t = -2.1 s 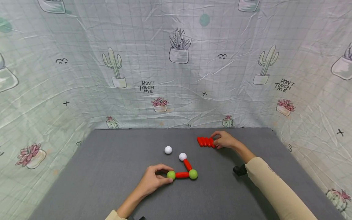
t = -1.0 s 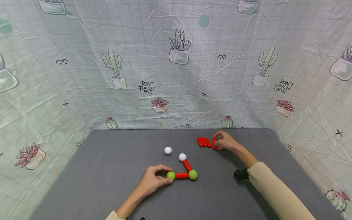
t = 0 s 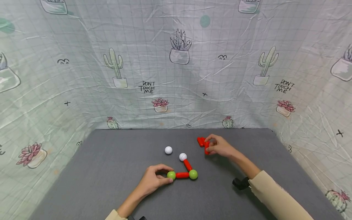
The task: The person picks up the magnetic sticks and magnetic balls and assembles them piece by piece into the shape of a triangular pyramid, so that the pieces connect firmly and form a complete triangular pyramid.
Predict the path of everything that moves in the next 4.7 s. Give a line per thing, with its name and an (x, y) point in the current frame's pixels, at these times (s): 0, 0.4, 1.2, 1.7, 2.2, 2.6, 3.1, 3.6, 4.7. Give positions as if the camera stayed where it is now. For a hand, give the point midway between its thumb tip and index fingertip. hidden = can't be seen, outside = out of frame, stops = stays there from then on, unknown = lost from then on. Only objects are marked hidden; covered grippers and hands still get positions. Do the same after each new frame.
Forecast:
red magnetic stick: (207, 148) (200, 150) (183, 159) (176, 163) stops
right hand: (205, 147) (199, 148) (182, 156) (175, 160) (175, 162) (183, 159) (190, 170) stops

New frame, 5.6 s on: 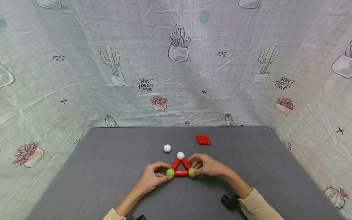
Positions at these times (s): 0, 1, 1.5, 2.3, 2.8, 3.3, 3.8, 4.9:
red magnetic stick: (207, 140) (207, 140) (207, 140) (208, 140) (208, 141) (209, 141) (211, 141) (200, 156)
right hand: (188, 169) (200, 150) (210, 137) (206, 138) (207, 140) (207, 140) (208, 139) (198, 155)

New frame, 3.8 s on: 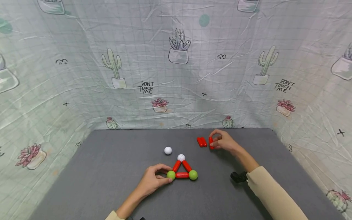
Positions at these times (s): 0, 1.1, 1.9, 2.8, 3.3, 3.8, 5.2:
red magnetic stick: (211, 143) (200, 158) (193, 165) (191, 165) stops
right hand: (209, 141) (198, 157) (190, 165) (187, 166) (186, 165) (186, 166) (202, 137)

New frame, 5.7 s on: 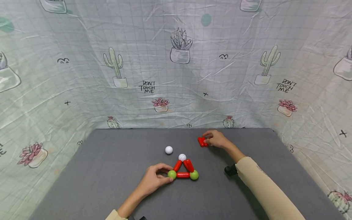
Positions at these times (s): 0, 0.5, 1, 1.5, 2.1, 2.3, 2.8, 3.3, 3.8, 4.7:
red magnetic stick: (205, 142) (206, 143) (207, 143) (208, 142) (198, 145) (192, 148) (184, 151) stops
right hand: (202, 140) (203, 142) (205, 141) (206, 140) (195, 144) (190, 146) (182, 151) stops

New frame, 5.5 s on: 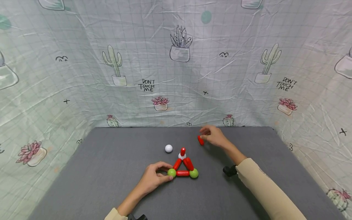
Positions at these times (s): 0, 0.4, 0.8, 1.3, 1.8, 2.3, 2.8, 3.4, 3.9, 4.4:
red magnetic stick: (201, 141) (201, 140) (201, 141) (201, 141) (202, 140) (201, 141) (199, 144) (191, 148) (184, 150) (176, 161)
right hand: (199, 135) (199, 137) (199, 138) (199, 139) (200, 139) (199, 139) (197, 143) (191, 146) (182, 150) (176, 159)

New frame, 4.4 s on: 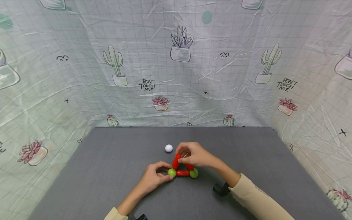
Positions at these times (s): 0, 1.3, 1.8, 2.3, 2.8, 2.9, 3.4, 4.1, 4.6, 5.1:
white magnetic ball: (169, 148) (169, 148) (169, 148) (169, 148) (169, 148) (169, 148) (173, 145) (177, 144) (178, 142) (183, 141)
right hand: (176, 159) (177, 161) (183, 146) (178, 140) (169, 144) (169, 146) (170, 144) (173, 143) (175, 142) (180, 140)

